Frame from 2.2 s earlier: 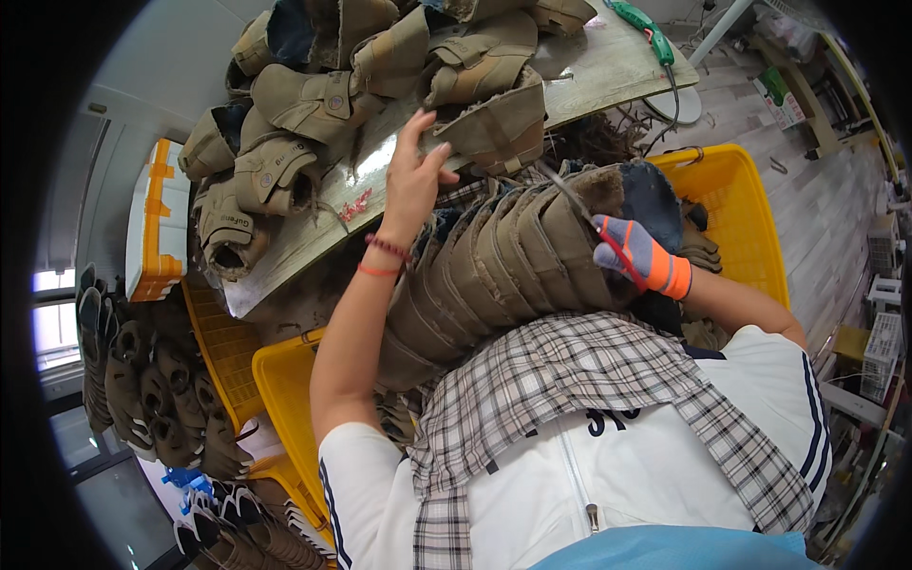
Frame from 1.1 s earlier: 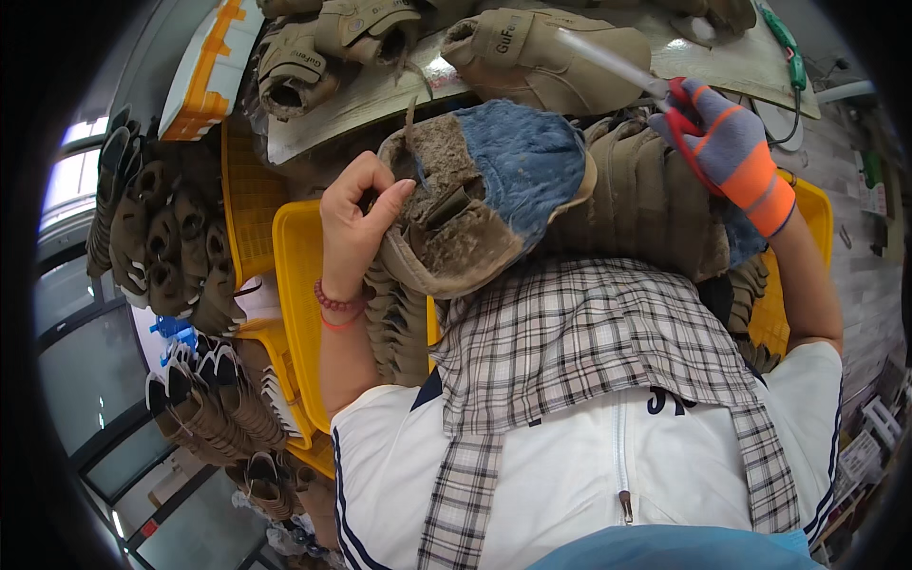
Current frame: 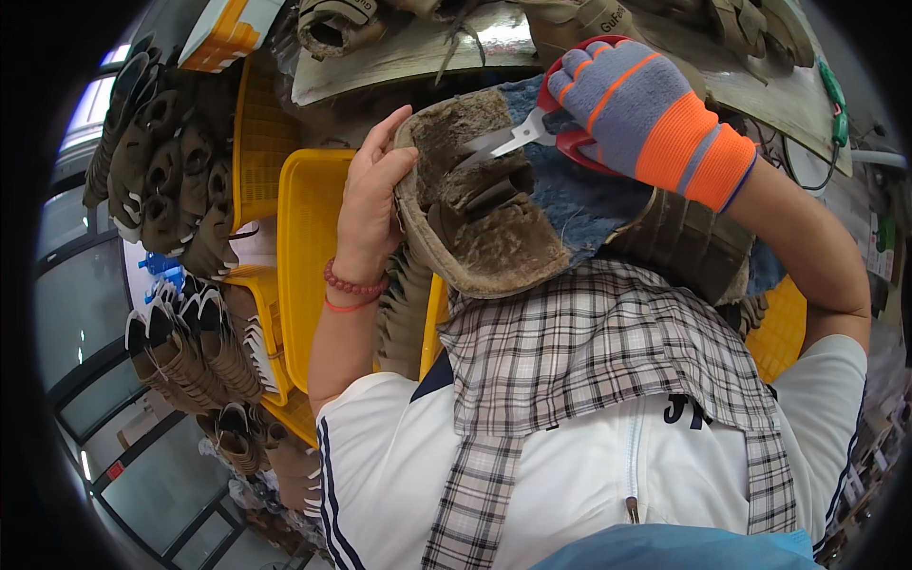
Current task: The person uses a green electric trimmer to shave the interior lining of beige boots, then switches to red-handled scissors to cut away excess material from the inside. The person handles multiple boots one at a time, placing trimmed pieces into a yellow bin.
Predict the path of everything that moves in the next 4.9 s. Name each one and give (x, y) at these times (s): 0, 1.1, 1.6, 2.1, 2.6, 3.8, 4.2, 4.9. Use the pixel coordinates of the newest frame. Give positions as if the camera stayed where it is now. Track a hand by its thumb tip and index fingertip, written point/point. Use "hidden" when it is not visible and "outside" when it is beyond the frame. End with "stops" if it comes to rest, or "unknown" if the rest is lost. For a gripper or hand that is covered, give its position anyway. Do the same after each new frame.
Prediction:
red-handled scissors: (539, 128) (536, 190) (540, 194) (563, 177) (465, 134) (767, 188) (746, 176) (786, 209)
beige fur-lined boot upper: (510, 188) (506, 194) (507, 194) (508, 193) (530, 121) (750, 217) (718, 184) (729, 188)
beige fur-lined boot upper: (591, 24) (591, 24) (591, 24) (591, 24) (591, 24) (591, 24) (591, 24) outside
nested stack of beige boot uppers: (677, 235) (677, 235) (677, 235) (677, 235) (677, 235) (640, 191) (604, 175) (618, 174)
left hand: (410, 150)/(416, 114) (422, 150)/(423, 110) (420, 151)/(423, 109) (415, 151)/(423, 110) (414, 164)/(434, 147) (432, 181)/(461, 169) (431, 205)/(445, 199) outside
right hand: (577, 125)/(564, 81) (584, 217)/(586, 166) (578, 228)/(592, 180) (594, 221)/(601, 154) (445, 186)/(497, 169) (745, 206)/(741, 188) (726, 186)/(723, 198) (785, 212)/(758, 200)

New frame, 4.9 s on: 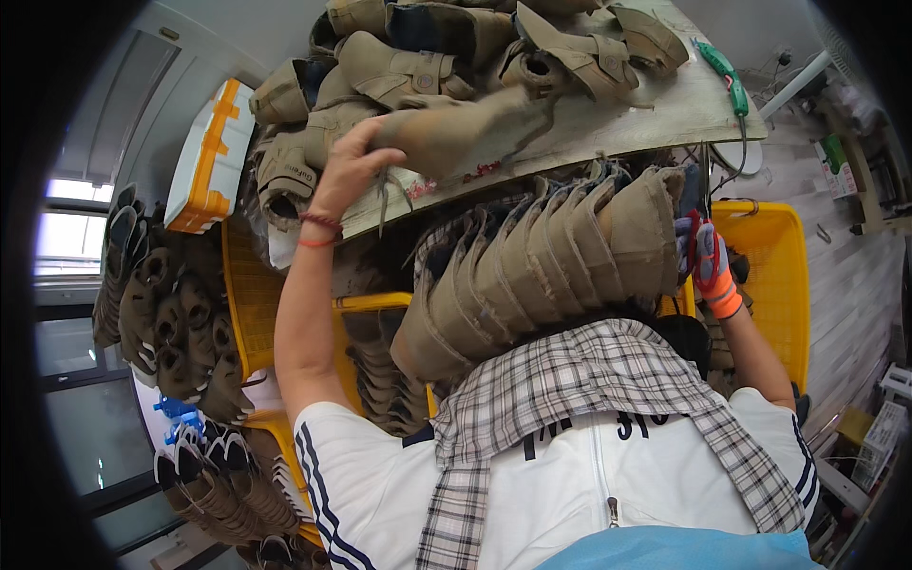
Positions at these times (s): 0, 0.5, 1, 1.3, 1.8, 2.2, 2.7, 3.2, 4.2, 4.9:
red-handled scissors: (704, 221) (681, 157) (456, 227) (449, 232) (462, 229) (461, 259) (482, 171) (783, 183) (709, 147) (677, 104)
beige fur-lined boot upper: (459, 133) (433, 249) (452, 292) (453, 290) (457, 289) (452, 293) (445, 259) (755, 199) (676, 179) (649, 102)
nested stack of beige boot uppers: (542, 268) (587, 286) (587, 286) (587, 286) (587, 286) (587, 286) (587, 286) (587, 286) (521, 228) (513, 113)
left hand: (389, 144)/(393, 132) (330, 296)/(346, 286) (357, 310)/(374, 291) (356, 307)/(375, 289) (357, 306)/(377, 292) (362, 313)/(376, 295) (347, 271)/(369, 250) (403, 263)/(409, 255) (345, 321)/(368, 270) (342, 185)/(345, 187)
right hand: (703, 224)/(677, 227) (669, 181)/(672, 146) (482, 213)/(476, 189) (466, 211)/(471, 202) (493, 216)/(484, 187) (505, 244)/(480, 209) (476, 234)/(483, 193) (737, 200)/(746, 184) (700, 156)/(665, 155) (661, 99)/(649, 100)

